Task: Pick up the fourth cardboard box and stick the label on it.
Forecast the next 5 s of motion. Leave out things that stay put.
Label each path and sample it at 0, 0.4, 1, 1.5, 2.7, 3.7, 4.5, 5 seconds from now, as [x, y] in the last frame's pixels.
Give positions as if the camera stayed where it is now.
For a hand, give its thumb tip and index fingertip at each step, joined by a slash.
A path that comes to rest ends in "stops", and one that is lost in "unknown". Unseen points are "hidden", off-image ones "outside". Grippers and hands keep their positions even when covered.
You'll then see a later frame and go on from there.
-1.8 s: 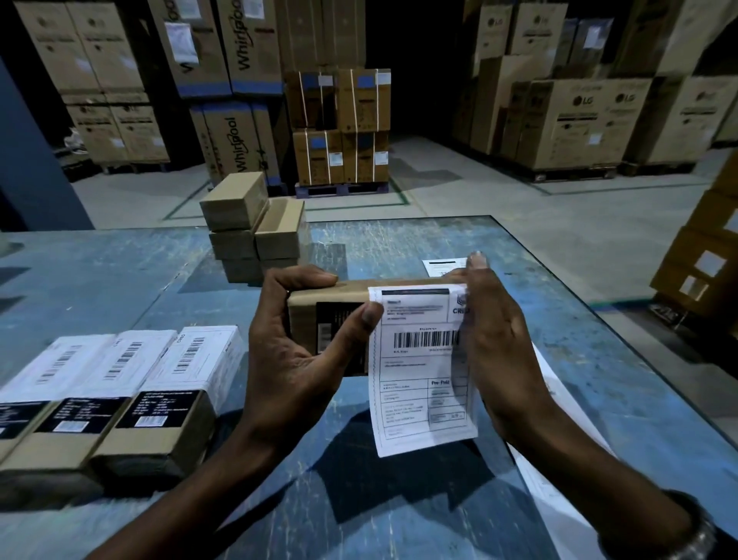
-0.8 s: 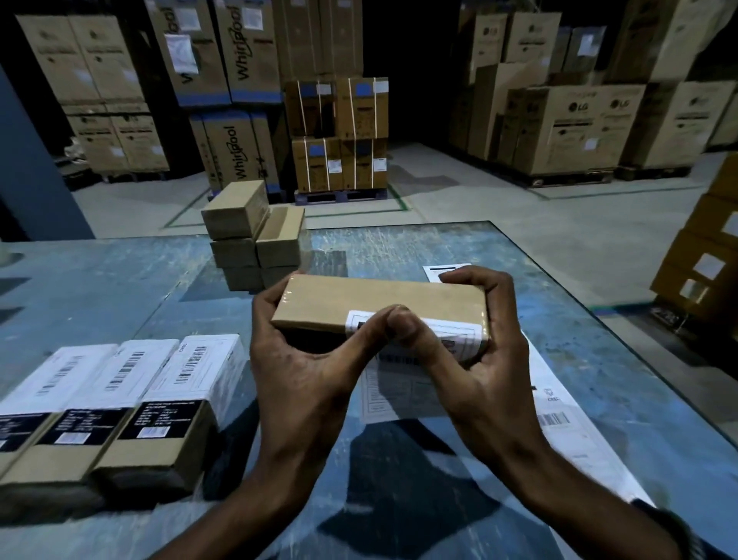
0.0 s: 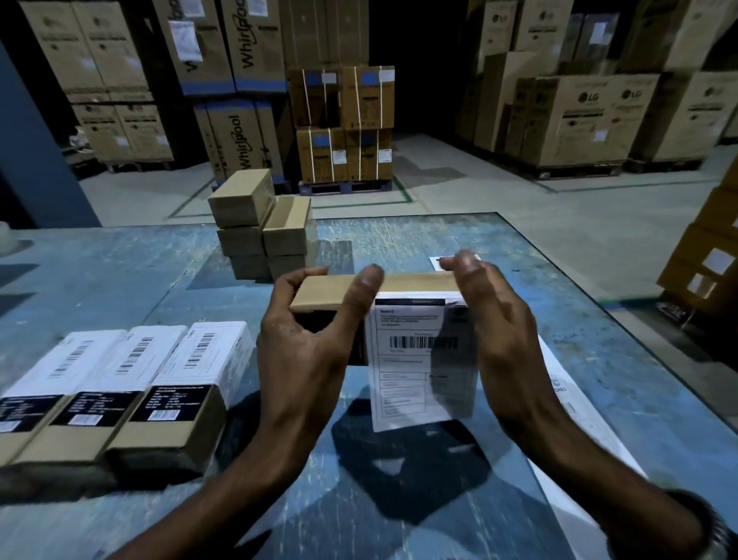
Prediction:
small cardboard box with black sticker: [381, 314] [376, 331] [378, 312] [401, 330] [383, 397] [390, 400] [385, 394] [381, 391]
white shipping label: [422, 360] [416, 374] [415, 340] [438, 304] [404, 345] [409, 370] stops
left hand: [377, 280]/[335, 273] [360, 279]/[329, 293] [338, 282]/[336, 283] [396, 347]/[383, 255] [367, 416]/[368, 370] [379, 425]/[386, 344] unknown
right hand: [467, 267]/[435, 270] [470, 266]/[431, 262] [469, 257]/[418, 278] [444, 289]/[422, 297] [443, 413]/[404, 355] [451, 418]/[412, 367] unknown

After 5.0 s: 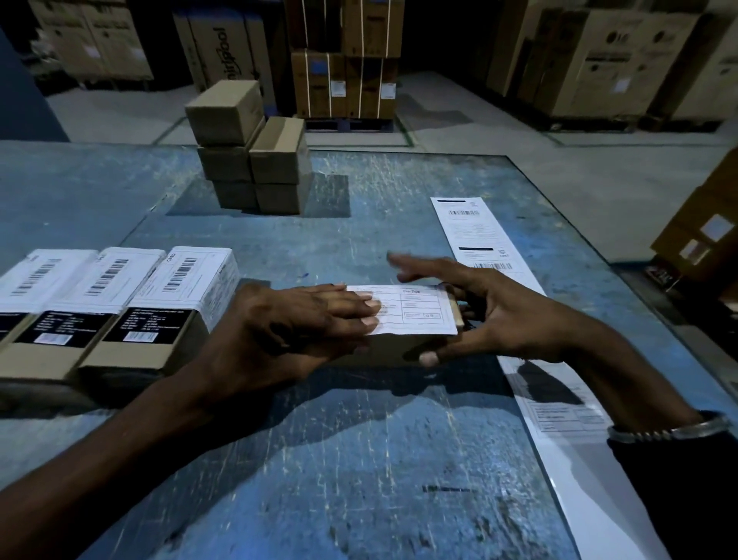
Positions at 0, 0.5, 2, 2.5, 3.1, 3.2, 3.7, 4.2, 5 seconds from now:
left hand: [360, 340]/[365, 310] [356, 334]/[362, 311] [356, 311]/[370, 278] [353, 316]/[366, 278] [385, 336]/[367, 275] [383, 335]/[367, 278] [381, 323]/[366, 282] [369, 321]/[369, 275] [353, 316]/[367, 269]
right hand: [427, 362]/[389, 272] [427, 348]/[409, 334] [387, 322]/[390, 293] [392, 333]/[387, 287] [410, 334]/[390, 282] [424, 351]/[393, 287] [426, 359]/[389, 283] [421, 355]/[391, 288] [417, 292]/[390, 284]

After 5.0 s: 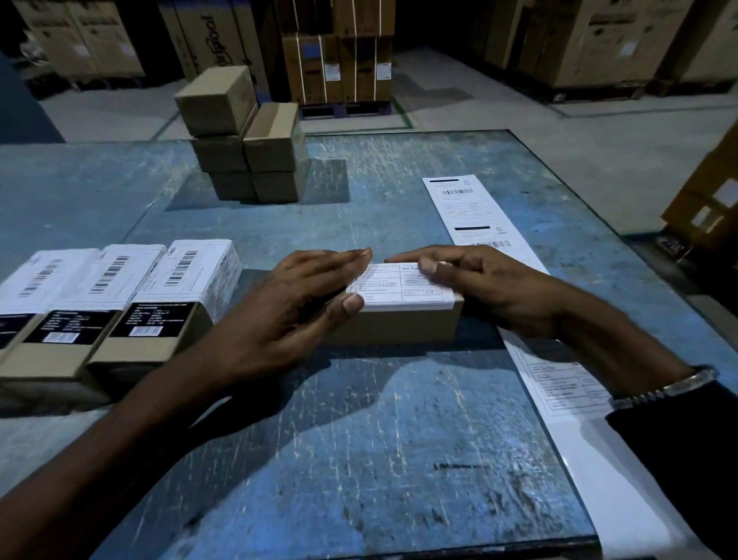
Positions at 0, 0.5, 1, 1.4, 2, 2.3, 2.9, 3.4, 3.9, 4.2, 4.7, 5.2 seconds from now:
white shipping label: [401, 285] [401, 285] [400, 287] [400, 285] [398, 285] [398, 286] [397, 281] [398, 283] [399, 297] [403, 294] [405, 302] [406, 302]
left hand: [355, 299]/[367, 252] [358, 307]/[358, 263] [349, 309]/[343, 299] [359, 317]/[353, 281] [373, 317]/[368, 264] [370, 320]/[354, 279] [367, 313]/[331, 302] [361, 272]/[354, 264] [345, 266]/[350, 272] [379, 319]/[355, 249] [374, 354]/[364, 268] [362, 353]/[363, 265]
right hand: [419, 272]/[392, 266] [433, 273]/[403, 273] [426, 265]/[398, 276] [428, 257]/[399, 280] [424, 261]/[397, 282] [425, 262]/[399, 282] [430, 284]/[403, 272] [417, 281]/[395, 271] [413, 322]/[390, 295] [415, 340]/[387, 262] [413, 359]/[381, 263] [452, 349]/[416, 266]

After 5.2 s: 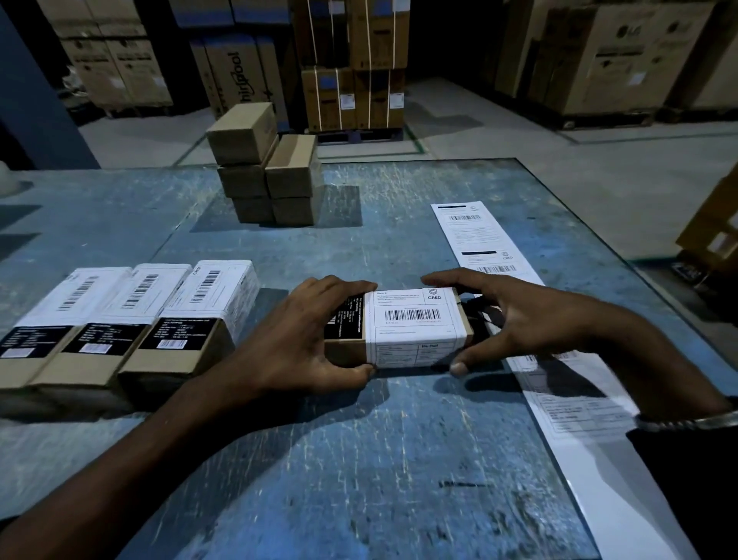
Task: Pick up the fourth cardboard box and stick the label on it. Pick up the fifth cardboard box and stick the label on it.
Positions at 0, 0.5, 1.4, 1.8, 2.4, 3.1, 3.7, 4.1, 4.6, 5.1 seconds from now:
small cardboard box with black sticker: [390, 328] [392, 329] [400, 341] [387, 356] [142, 280] [12, 290] [3, 294] [12, 301] stops
white shipping label: [414, 322] [413, 325] [412, 345] [413, 348] [187, 260] [45, 264] [41, 264] [48, 267] stops
left hand: [371, 371]/[374, 286] [382, 364]/[377, 289] [385, 376]/[379, 279] [393, 389]/[357, 308] [170, 305]/[112, 246] [24, 288]/outside [41, 330]/outside [56, 319]/outside [305, 205]/[272, 181] [321, 170]/[305, 161]
right hand: [458, 369]/[424, 288] [446, 283]/[424, 286] [444, 304]/[427, 308] [444, 278]/[424, 288] [409, 306]/[408, 301] [353, 296]/[348, 291] [353, 296]/[349, 287] [355, 296]/[348, 288] [394, 270]/[395, 265] [401, 269]/[400, 268]

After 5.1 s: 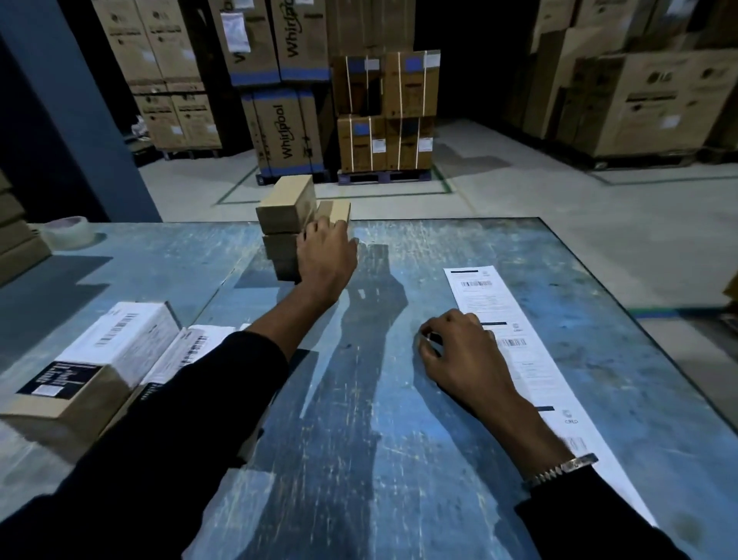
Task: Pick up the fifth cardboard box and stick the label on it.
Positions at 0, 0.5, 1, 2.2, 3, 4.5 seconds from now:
small cardboard box with black sticker: [332, 223] [349, 246] [365, 338] [416, 397] [390, 437] [383, 447]
long strip of shipping labels: [536, 375] [536, 375] [536, 375] [536, 375] [536, 375] [546, 450]
white shipping label: [579, 445] [579, 445] [579, 445] [579, 445] [579, 445] outside
left hand: [352, 239]/[339, 230] [363, 242]/[359, 234] [376, 268]/[368, 261] [452, 412]/[407, 347] [377, 463]/[397, 402] outside
right hand: [424, 338]/[423, 335] [428, 329]/[434, 307] [373, 364]/[380, 298] [408, 340]/[421, 334] [439, 396]/[452, 396] outside

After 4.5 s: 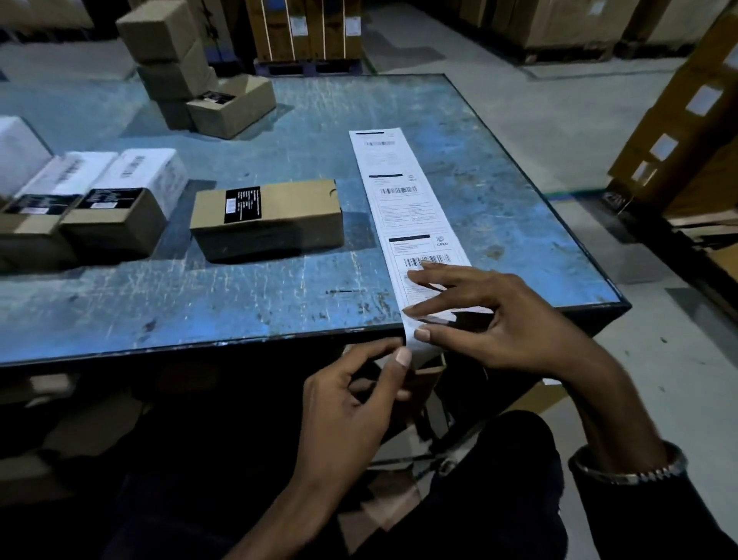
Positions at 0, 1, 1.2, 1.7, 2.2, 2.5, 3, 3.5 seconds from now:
long strip of shipping labels: [413, 231] [404, 234] [402, 234] [402, 233] [414, 229] [421, 226] [397, 223] [411, 212]
white shipping label: [427, 271] [434, 281] [435, 281] [438, 279] [442, 281] [443, 281] [459, 260] [465, 253]
left hand: [397, 353]/[401, 343] [421, 357]/[423, 339] [421, 358]/[424, 339] [422, 362]/[426, 340] [410, 340]/[401, 329] [422, 338]/[419, 314] [432, 324]/[428, 319] [435, 275]/[407, 170]
right hand: [422, 329]/[410, 306] [430, 331]/[424, 320] [427, 343]/[419, 319] [433, 319]/[429, 316] [446, 280]/[443, 275] [447, 271]/[447, 278] [464, 217]/[466, 228] [478, 212]/[477, 222]

